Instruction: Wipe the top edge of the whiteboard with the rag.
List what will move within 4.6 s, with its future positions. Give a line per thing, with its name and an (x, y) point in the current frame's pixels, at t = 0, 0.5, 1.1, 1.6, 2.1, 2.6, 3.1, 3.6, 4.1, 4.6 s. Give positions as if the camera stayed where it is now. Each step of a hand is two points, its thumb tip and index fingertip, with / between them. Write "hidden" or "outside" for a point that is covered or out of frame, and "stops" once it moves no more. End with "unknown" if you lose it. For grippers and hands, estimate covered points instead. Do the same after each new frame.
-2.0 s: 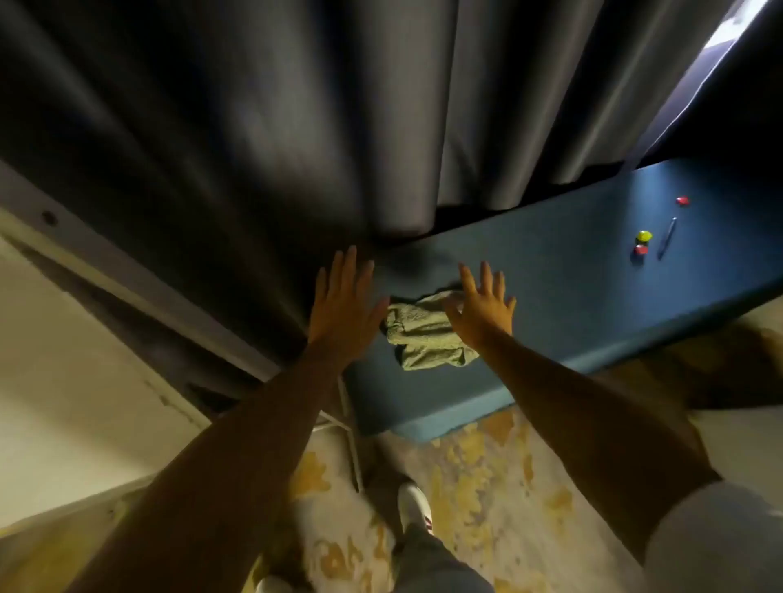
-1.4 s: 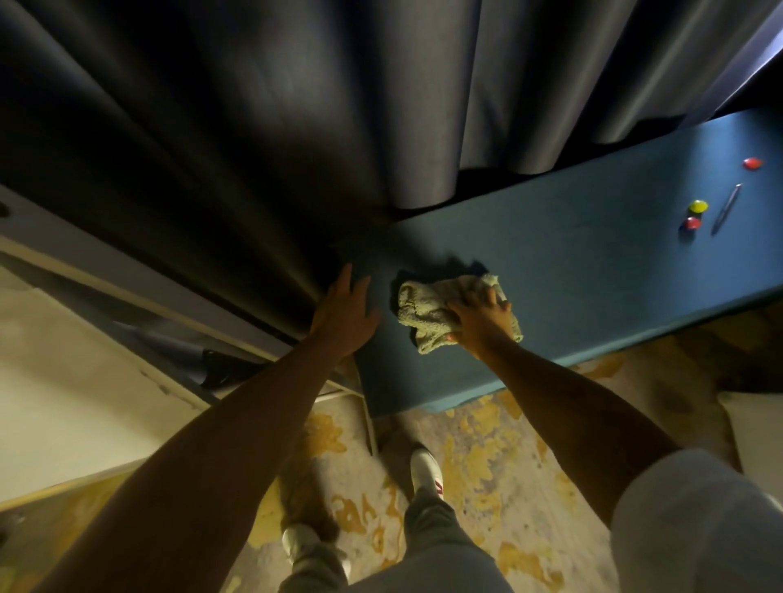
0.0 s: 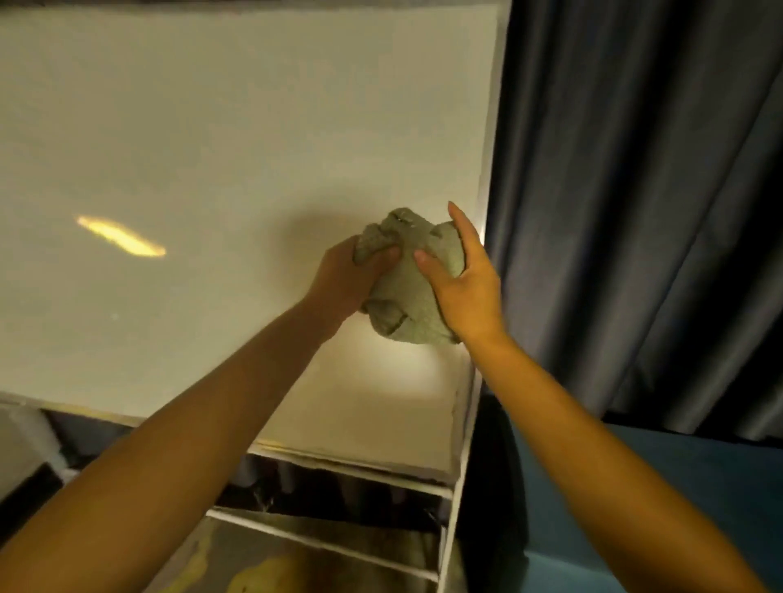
light green rag: (410, 276) (100, 192) outside outside outside outside outside outside outside outside
left hand: (397, 246)/(395, 250) (85, 164)/(71, 148) outside outside outside outside outside outside outside outside
right hand: (417, 253)/(447, 209) (136, 149)/(155, 107) outside outside outside outside outside outside outside outside

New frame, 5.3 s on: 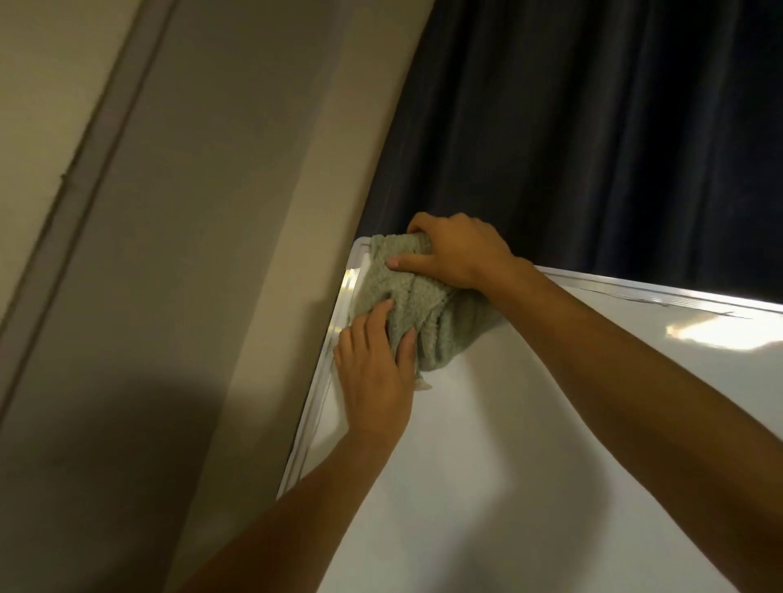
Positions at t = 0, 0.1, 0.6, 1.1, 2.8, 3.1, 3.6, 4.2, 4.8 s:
light green rag: (423, 303) (421, 300) (400, 308) (401, 319) (387, 296) (465, 308) (536, 327) (511, 340) (589, 343)
left hand: (411, 329)/(386, 306) (418, 350)/(385, 314) (527, 475)/(514, 403) (613, 526)/(585, 441) (611, 562)/(578, 462) (621, 512)/(599, 423) (642, 537)/(611, 454) (621, 585)/(588, 492) outside/(609, 513)
right hand: (388, 261)/(410, 235) (385, 253)/(406, 227) (397, 236)/(406, 235) (391, 290)/(408, 231) (378, 241)/(397, 232) (463, 257)/(472, 250) (534, 267)/(542, 264) (478, 289)/(524, 262) (579, 280)/(611, 274)

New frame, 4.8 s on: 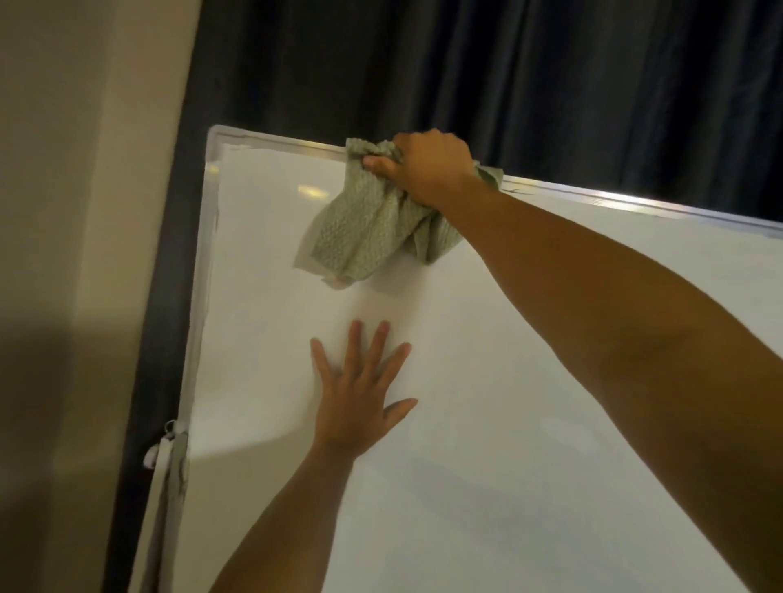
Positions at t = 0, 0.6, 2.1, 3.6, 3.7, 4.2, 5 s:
light green rag: (384, 216) (561, 249) (732, 284) outside outside outside outside
left hand: (411, 391)/(396, 339) (430, 388)/(415, 336) (619, 407)/(633, 362) outside/(763, 298) outside outside outside
right hand: (367, 161)/(403, 158) (545, 194)/(578, 194) (734, 230)/(709, 201) outside outside outside outside

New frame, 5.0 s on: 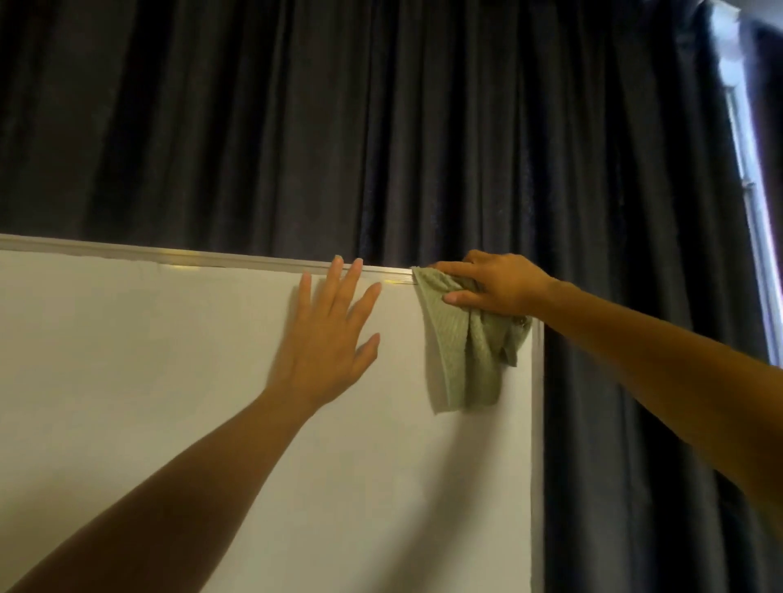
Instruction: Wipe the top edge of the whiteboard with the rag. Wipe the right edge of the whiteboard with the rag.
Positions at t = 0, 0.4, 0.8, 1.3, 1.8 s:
light green rag: (472, 333) (530, 315) (497, 314) (487, 382) (484, 476)
left hand: (380, 332)/(370, 279) (428, 341)/(421, 292) (438, 329)/(435, 281) (428, 332)/(421, 281) (417, 329)/(407, 285)
right hand: (446, 298)/(431, 264) (498, 287)/(469, 270) (516, 283)/(518, 259) (507, 345)/(519, 320) (500, 428)/(506, 398)

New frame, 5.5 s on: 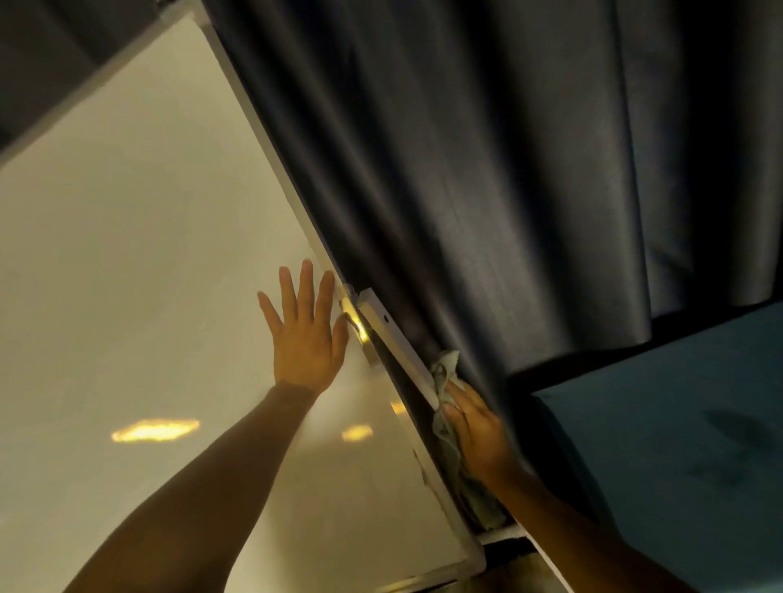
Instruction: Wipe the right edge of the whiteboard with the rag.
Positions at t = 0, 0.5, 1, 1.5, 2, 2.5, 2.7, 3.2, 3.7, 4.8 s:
light green rag: hidden (419, 399) (482, 458) (441, 380) (416, 419) (375, 399) (366, 392) (369, 400) (393, 433) (425, 511)
left hand: (347, 309)/(327, 274) (338, 308)/(319, 273) (348, 301)/(327, 266) (352, 309)/(332, 270) (330, 302)/(310, 262) (330, 318)/(318, 274) (330, 331)/(325, 281) (338, 330)/(328, 276) (337, 331)/(327, 285) (349, 425)/(337, 351)

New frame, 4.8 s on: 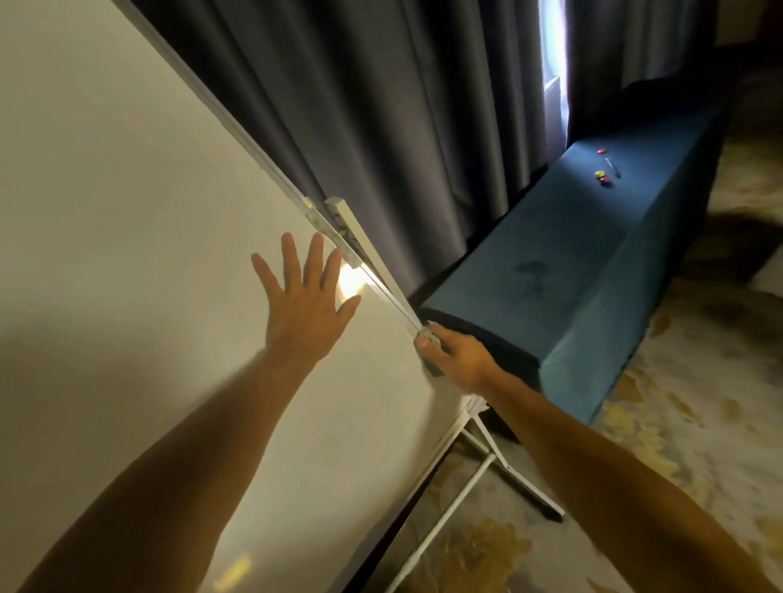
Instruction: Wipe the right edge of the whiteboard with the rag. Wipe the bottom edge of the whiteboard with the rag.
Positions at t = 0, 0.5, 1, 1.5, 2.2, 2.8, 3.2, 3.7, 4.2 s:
light green rag: (428, 345) (439, 356) (443, 370) (462, 390) (414, 441) (372, 506) (356, 562) outside outside
left hand: (359, 292)/(326, 237) (423, 374)/(427, 318) (400, 413)/(413, 358) (392, 407)/(406, 354) (374, 427)/(390, 374) (328, 488)/(342, 420) (310, 544)/(324, 470) outside/(227, 557) outside
right hand: (420, 336)/(421, 333) (427, 354)/(435, 348) (425, 366)/(445, 356) (447, 374)/(475, 362) (406, 429)/(425, 416) (363, 494)/(387, 475) (347, 551)/(373, 528) outside outside

